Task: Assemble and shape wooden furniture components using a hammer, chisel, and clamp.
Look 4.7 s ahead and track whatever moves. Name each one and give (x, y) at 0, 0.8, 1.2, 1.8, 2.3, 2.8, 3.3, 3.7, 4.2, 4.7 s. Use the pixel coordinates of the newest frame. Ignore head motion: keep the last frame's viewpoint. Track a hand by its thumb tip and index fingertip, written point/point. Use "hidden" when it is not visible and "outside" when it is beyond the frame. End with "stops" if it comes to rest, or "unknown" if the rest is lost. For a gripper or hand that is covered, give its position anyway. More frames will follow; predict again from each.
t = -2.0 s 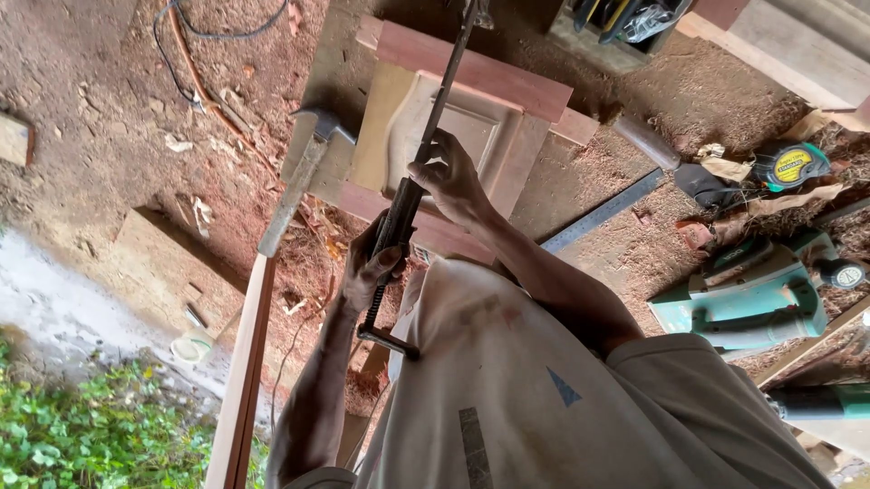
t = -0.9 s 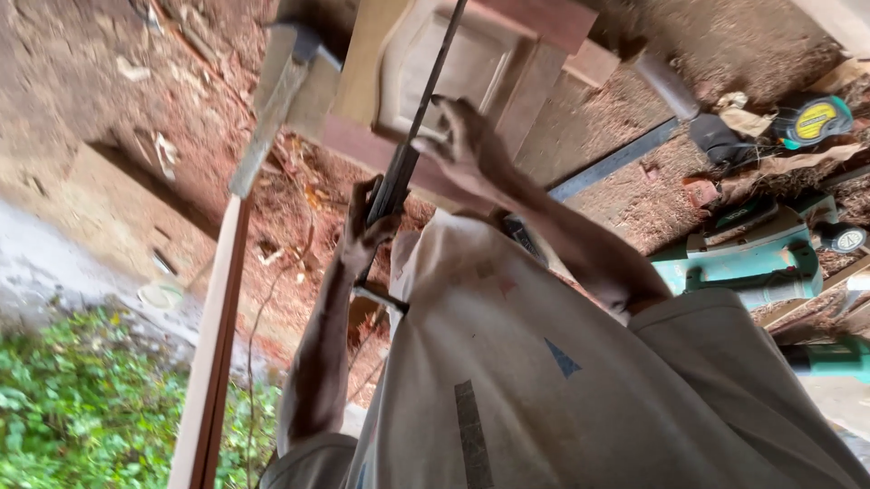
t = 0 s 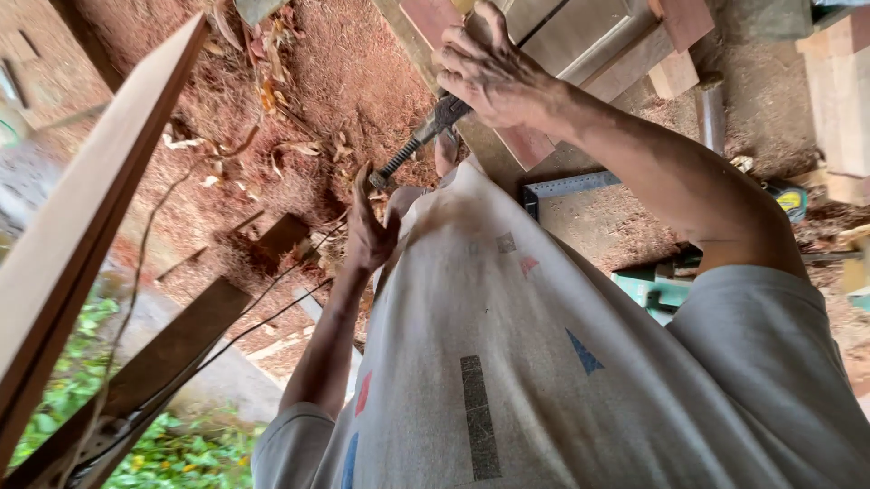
long metal bar clamp: (455, 103) (506, 64) (501, 63) (503, 58) (499, 60) (496, 59) (501, 68) (520, 64) (510, 53) (501, 44)
left hand: (389, 205)/(367, 171) (378, 173)/(400, 170) (348, 148)/(336, 130) (359, 150)/(389, 179) (366, 170)/(350, 171) (342, 154)/(353, 150) (345, 140)/(363, 142) (356, 171)/(369, 164) (392, 137)/(409, 178) (400, 151)/(377, 153)
right hand: (480, 83)/(450, 76) (428, 139)/(432, 128) (423, 142)/(427, 129) (419, 130)/(435, 133) (414, 129)/(431, 135) (411, 135)/(427, 135) (412, 139)/(434, 135) (429, 128)/(449, 133) (394, 129)/(406, 120) (411, 117)/(418, 120)

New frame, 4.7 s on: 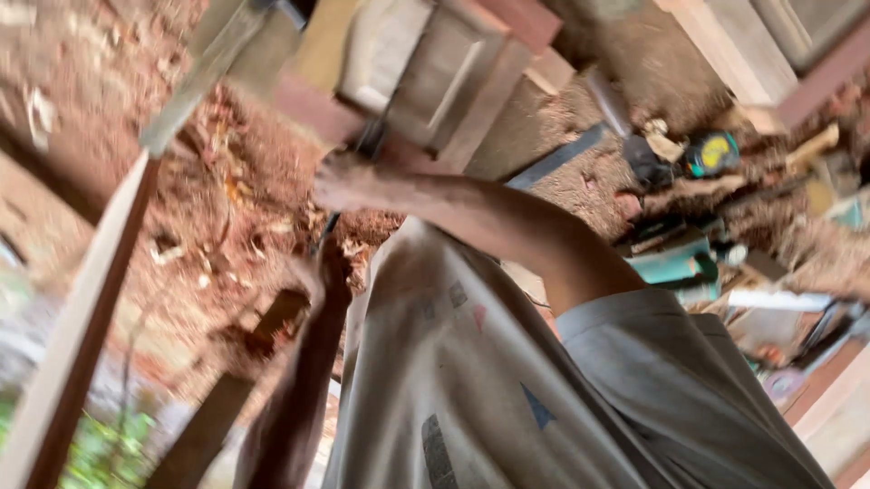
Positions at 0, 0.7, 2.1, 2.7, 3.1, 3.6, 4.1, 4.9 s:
long metal bar clamp: (383, 115) (396, 114) (411, 117) stops
claw hammer with wooden handle: (215, 65) (215, 65) (215, 65) (287, 59) (307, 67) (319, 84) (300, 92) (297, 73)
left hand: (329, 229)/(310, 236) (356, 242)/(355, 251) (258, 184)/(233, 179) (245, 101)/(222, 63) (250, 126)/(233, 81) (230, 120)/(223, 89) (200, 113)/(206, 81) (225, 51)/(227, 26)
right hand: (337, 193)/(345, 193) (350, 193)/(359, 188) (331, 250)/(309, 228) (307, 211)/(305, 201) (306, 218)/(301, 209) (305, 151)/(306, 122) (281, 137)/(289, 106) (350, 9)/(355, 5)

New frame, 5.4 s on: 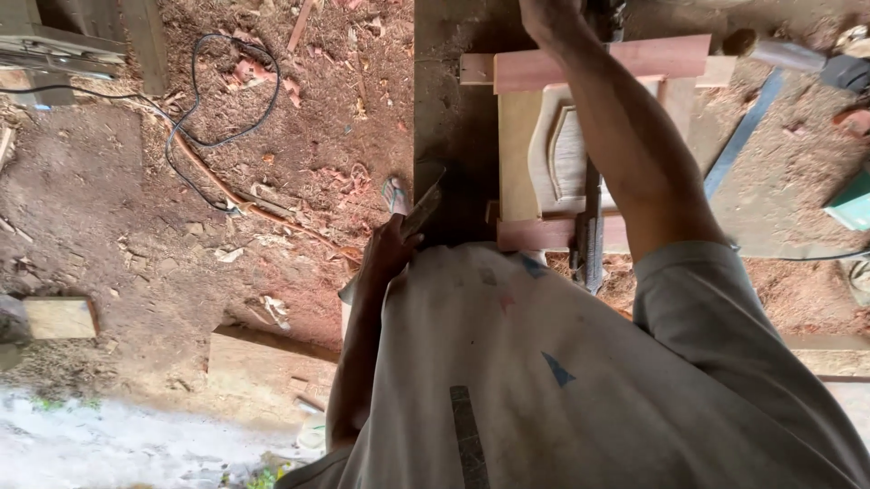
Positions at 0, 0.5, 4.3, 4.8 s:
claw hammer with wooden handle: (420, 213) (412, 191) (515, 117) (510, 109)
left hand: (420, 238)/(406, 230) (401, 230)/(386, 230) (481, 164)/(487, 123) (483, 165)/(477, 125)

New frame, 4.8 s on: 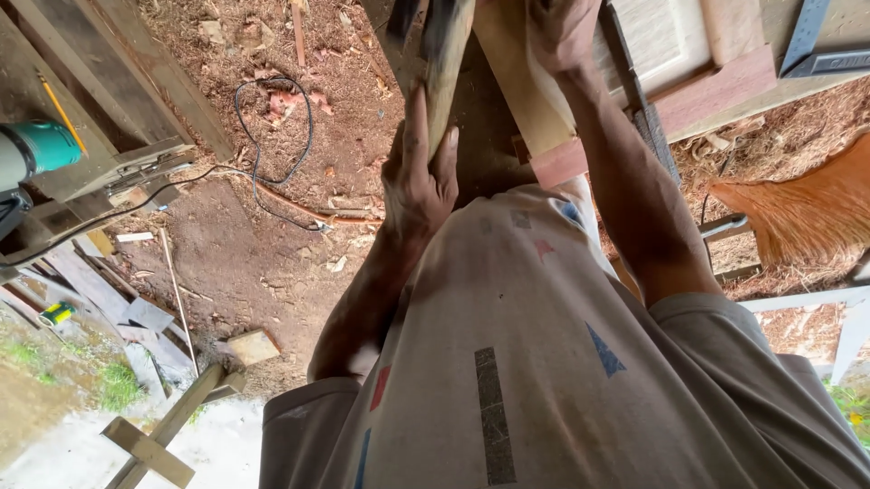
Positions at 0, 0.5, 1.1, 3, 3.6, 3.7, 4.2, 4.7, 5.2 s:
claw hammer with wooden handle: (443, 68) (439, 83) (448, 55) (424, 99) (403, 88) (410, 88) (421, 83) (455, 68) (453, 67)
left hand: (452, 135)/(419, 101) (453, 131)/(425, 101) (451, 113)/(431, 74) (433, 151)/(407, 120) (414, 147)/(384, 118) (420, 147)/(389, 115) (427, 142)/(398, 109) (453, 129)/(433, 86) (452, 134)/(431, 93)

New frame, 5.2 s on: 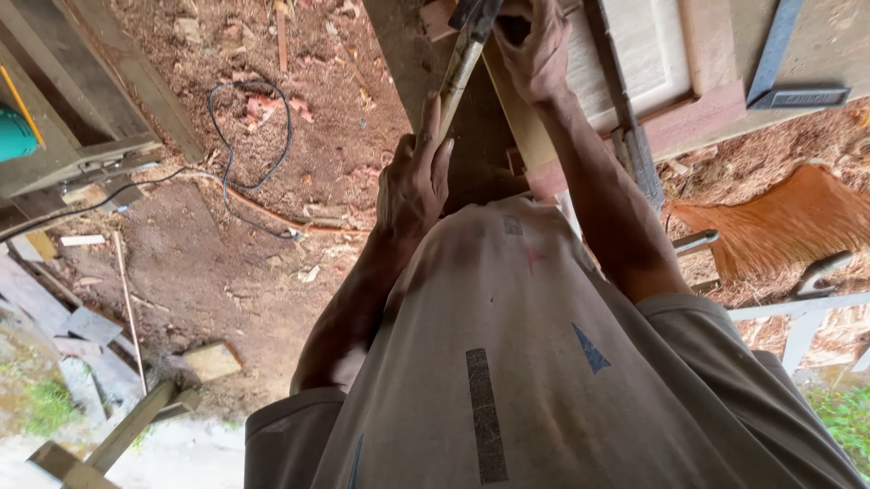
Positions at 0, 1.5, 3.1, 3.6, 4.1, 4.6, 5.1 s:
claw hammer with wooden handle: (457, 79) (460, 60) (379, 180) (381, 169) (374, 171) (436, 165) (495, 195)
left hand: (450, 144)/(434, 103) (451, 125)/(435, 86) (397, 221)/(371, 203) (388, 213)/(367, 188) (377, 220)/(359, 191) (412, 218)/(405, 183) (457, 234)/(462, 199)
right hand: (488, 13)/outside (519, 10)/outside unknown

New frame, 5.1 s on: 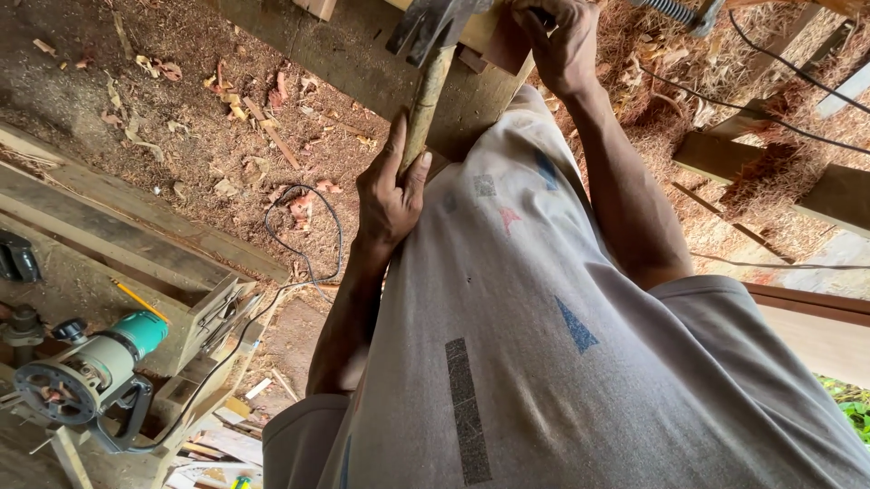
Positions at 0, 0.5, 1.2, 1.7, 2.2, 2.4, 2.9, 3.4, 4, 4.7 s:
claw hammer with wooden handle: (428, 92) (438, 95) (462, 84) (475, 84) (476, 78) (478, 77) (480, 73) (465, 88) (476, 93) (474, 98)
left hand: (426, 159)/(400, 119) (435, 158)/(411, 118) (449, 149)/(435, 105) (458, 145)/(453, 105) (463, 141)/(454, 97) (464, 140)/(455, 95) (467, 139)/(457, 96) (464, 153)/(439, 119) (449, 143)/(445, 113) (457, 149)/(444, 121)
right hand: (519, 2)/(513, 16) (516, 5)/(512, 21) (515, 15)/(519, 22) (519, 31)/(533, 26) (514, 17)/(537, 5) (520, 17)/(538, 3) (524, 17)/outside (543, 25)/(548, 33) stops

